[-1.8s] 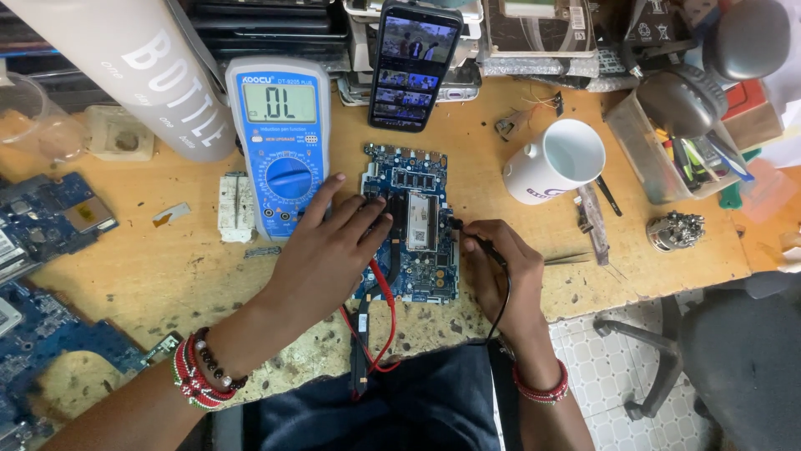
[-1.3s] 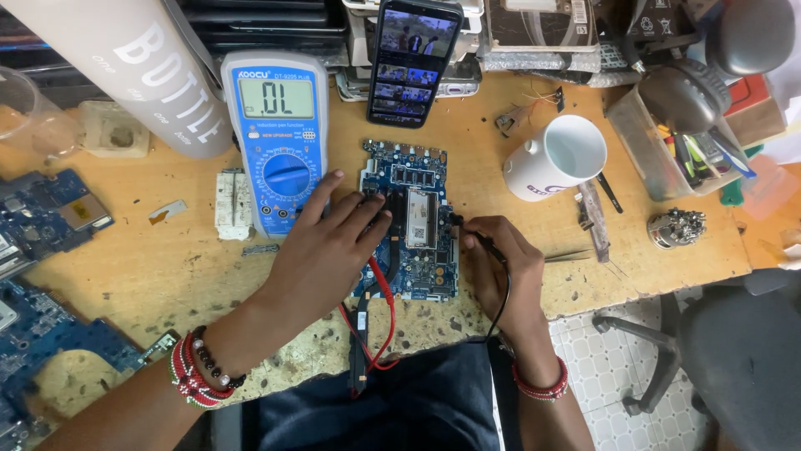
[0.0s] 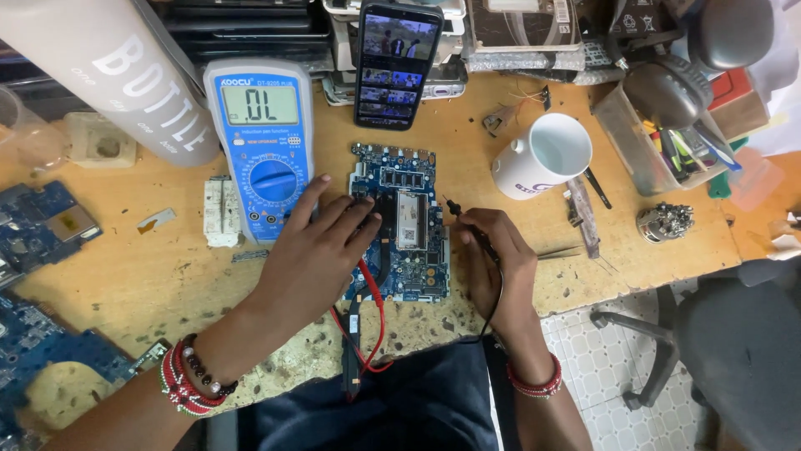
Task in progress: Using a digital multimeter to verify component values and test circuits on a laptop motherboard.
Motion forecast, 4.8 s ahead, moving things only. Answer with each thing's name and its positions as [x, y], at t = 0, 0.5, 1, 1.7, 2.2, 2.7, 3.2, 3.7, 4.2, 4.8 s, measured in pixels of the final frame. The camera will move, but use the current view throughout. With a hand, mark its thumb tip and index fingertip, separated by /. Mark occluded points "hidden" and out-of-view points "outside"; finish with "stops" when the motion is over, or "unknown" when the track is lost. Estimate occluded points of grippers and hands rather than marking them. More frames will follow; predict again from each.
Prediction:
right hand: [471, 224]/[458, 220] [470, 225]/[459, 222] [462, 229]/[456, 226] [465, 226]/[461, 232] stops

